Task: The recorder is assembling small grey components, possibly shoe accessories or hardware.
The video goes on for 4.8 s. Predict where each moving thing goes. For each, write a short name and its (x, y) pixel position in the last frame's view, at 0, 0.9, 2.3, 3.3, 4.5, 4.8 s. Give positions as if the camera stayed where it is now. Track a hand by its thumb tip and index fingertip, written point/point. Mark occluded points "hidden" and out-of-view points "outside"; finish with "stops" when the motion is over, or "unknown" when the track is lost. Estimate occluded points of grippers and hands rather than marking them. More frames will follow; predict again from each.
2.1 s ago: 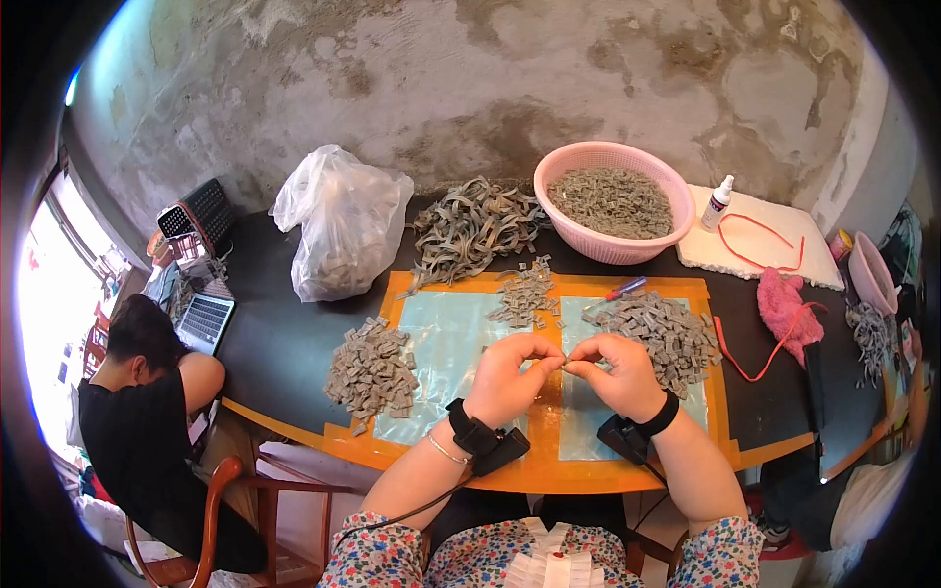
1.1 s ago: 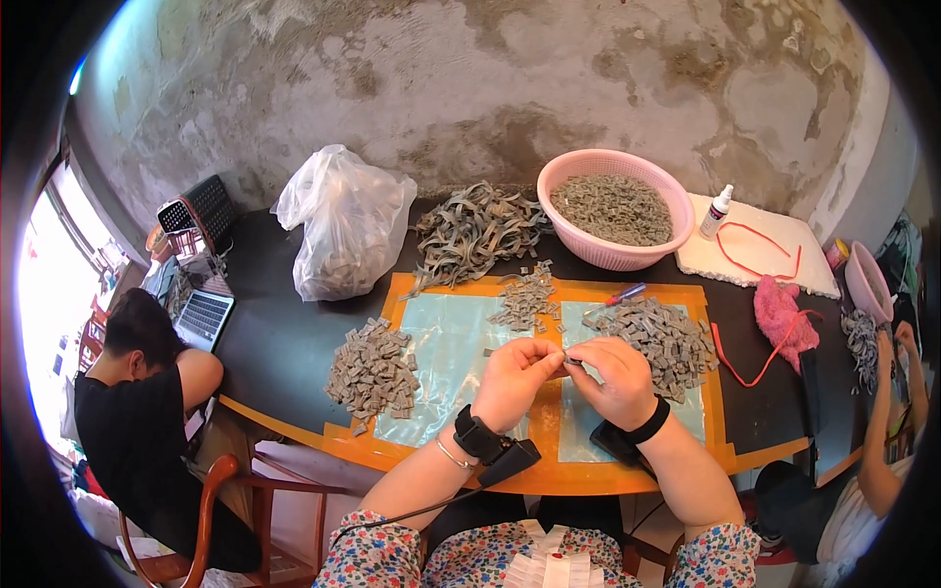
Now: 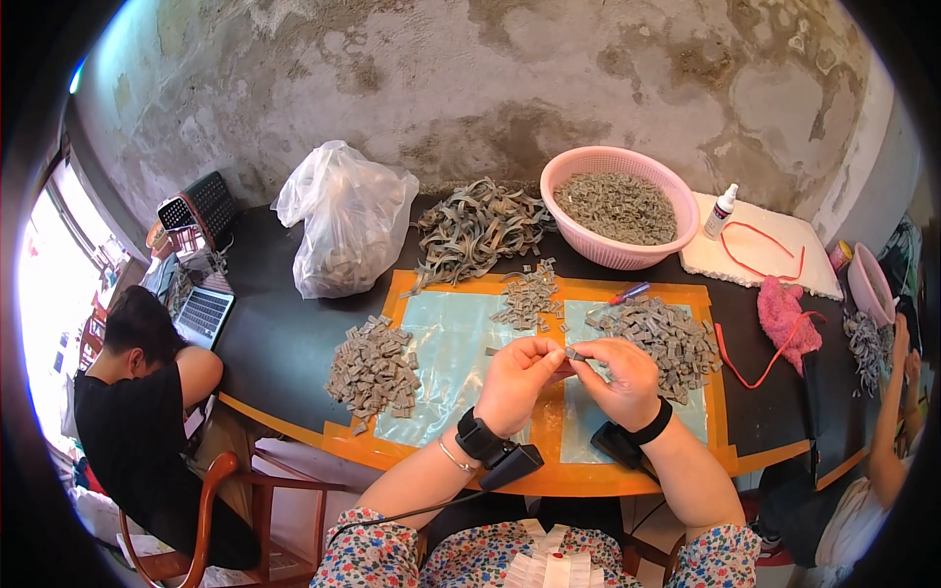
small folded grey piece: (573, 356) (568, 357) (575, 370) (561, 341) hidden hidden
left hand: (556, 355)/(561, 351) (555, 357)/(557, 355) (508, 336)/(508, 323) (550, 337)/(552, 335) (490, 379)/(486, 380) (477, 375)/(472, 377)

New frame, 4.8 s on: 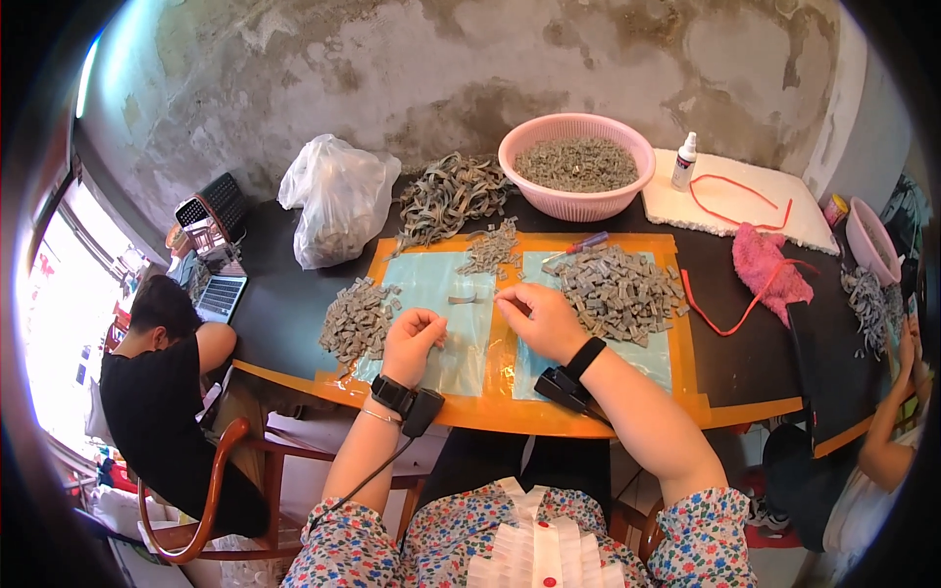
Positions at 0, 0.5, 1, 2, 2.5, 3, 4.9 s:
left hand: (442, 322)/(439, 325) (435, 325)/(433, 327) (438, 319)/(439, 323) (364, 487)/(363, 476) (379, 490)/(372, 483) (383, 487)/(373, 480) (377, 421)/(382, 426)
right hand: (505, 306)/(503, 304) (496, 310)/(494, 307) (502, 296)/(500, 289) (666, 527)/(697, 482) (642, 536)/(685, 504) (643, 513)/(675, 483) (642, 509)/(671, 485)

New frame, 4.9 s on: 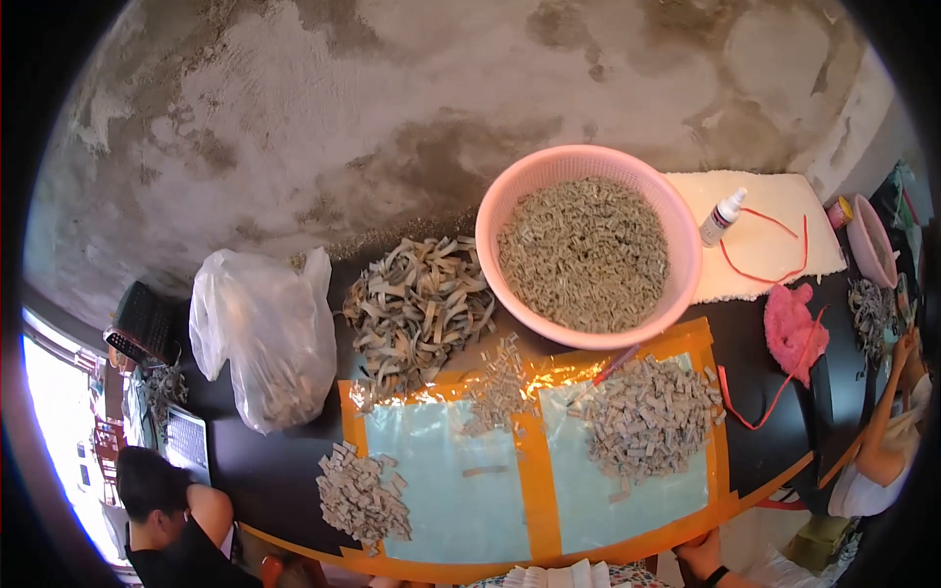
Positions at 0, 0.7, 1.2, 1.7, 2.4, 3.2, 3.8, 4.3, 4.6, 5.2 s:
short grey fabric strip: (484, 470) (484, 470) (484, 470) (484, 470) (507, 464) (534, 457) (556, 455) (555, 467) (557, 463) (560, 457)
left hand: (402, 529)/(407, 526) (403, 580)/(392, 567) outside/(470, 585) (437, 521)/(446, 513) (450, 420)/(452, 399) (472, 406)/(466, 402) (526, 455)/(531, 441) (545, 459)/(543, 450) (551, 444)/(554, 435) (545, 448)/(561, 431)
right hand: (676, 550)/(697, 519) outside/(664, 576) outside outside (496, 466)/(492, 456) (550, 454)/(539, 447) (574, 458)/(565, 451) (567, 466)/(564, 460) (572, 455)/(573, 448) (582, 446)/(575, 441)

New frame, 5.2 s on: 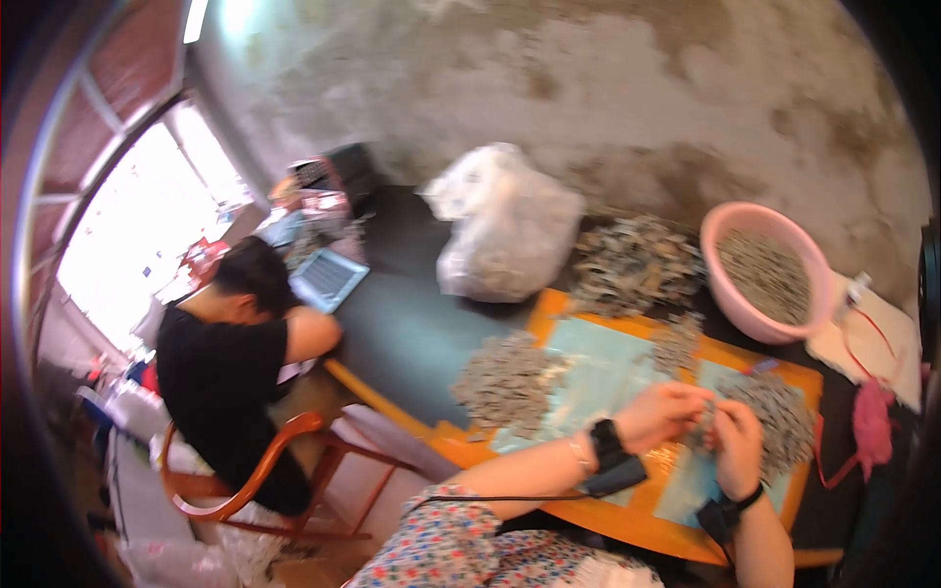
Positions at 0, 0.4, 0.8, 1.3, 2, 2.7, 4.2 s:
left hand: (697, 400)/(709, 397) (691, 394)/(706, 402) (690, 396)/(702, 404) (691, 403)/(688, 412) (694, 423)/(697, 408) (695, 426)/(702, 414) (696, 431)/(705, 424)
right hand: (720, 415)/(714, 411) (720, 411)/(714, 412) (716, 416)/(709, 416) (706, 421)/(701, 419) (715, 417)/(704, 427) (711, 430)/(702, 435) (711, 436)/(709, 438)

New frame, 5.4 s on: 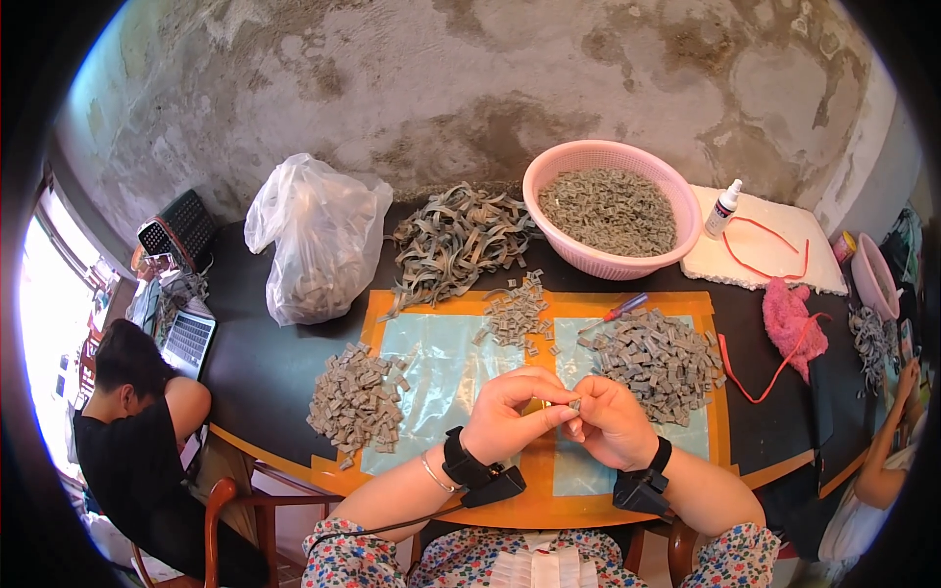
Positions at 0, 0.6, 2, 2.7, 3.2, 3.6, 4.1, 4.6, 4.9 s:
left hand: (565, 415)/(569, 403) (563, 403)/(562, 385) (547, 382)/(559, 385) (555, 387)/(565, 395) (556, 404)/(564, 419) (559, 401)/(571, 410) (563, 416)/(572, 420) (563, 412)/(569, 402) (558, 408)/(559, 388)
right hand: (586, 401)/(581, 407) (579, 393)/(570, 388) (597, 372)/(584, 377) (577, 391)/(580, 392) (586, 385)/(574, 393) (580, 391)/(572, 399) (578, 393)/(571, 404) (582, 398)/(581, 402) (575, 404)/(576, 402)

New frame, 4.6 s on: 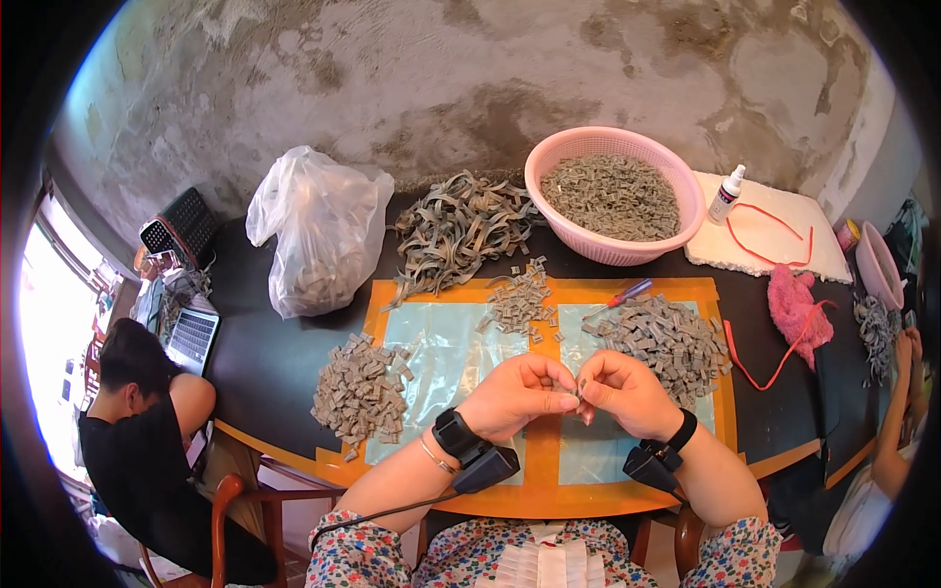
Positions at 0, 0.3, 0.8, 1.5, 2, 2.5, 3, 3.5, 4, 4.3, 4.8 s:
left hand: (568, 399)/(574, 389) (563, 395)/(564, 375) (568, 388)/(574, 369) (573, 410)/(571, 392) (570, 407)/(567, 390) (561, 387)/(557, 380) (560, 381)/(563, 379) (560, 382)/(567, 384) (563, 379)/(568, 380) (565, 385)/(563, 374) (565, 388)/(567, 379)

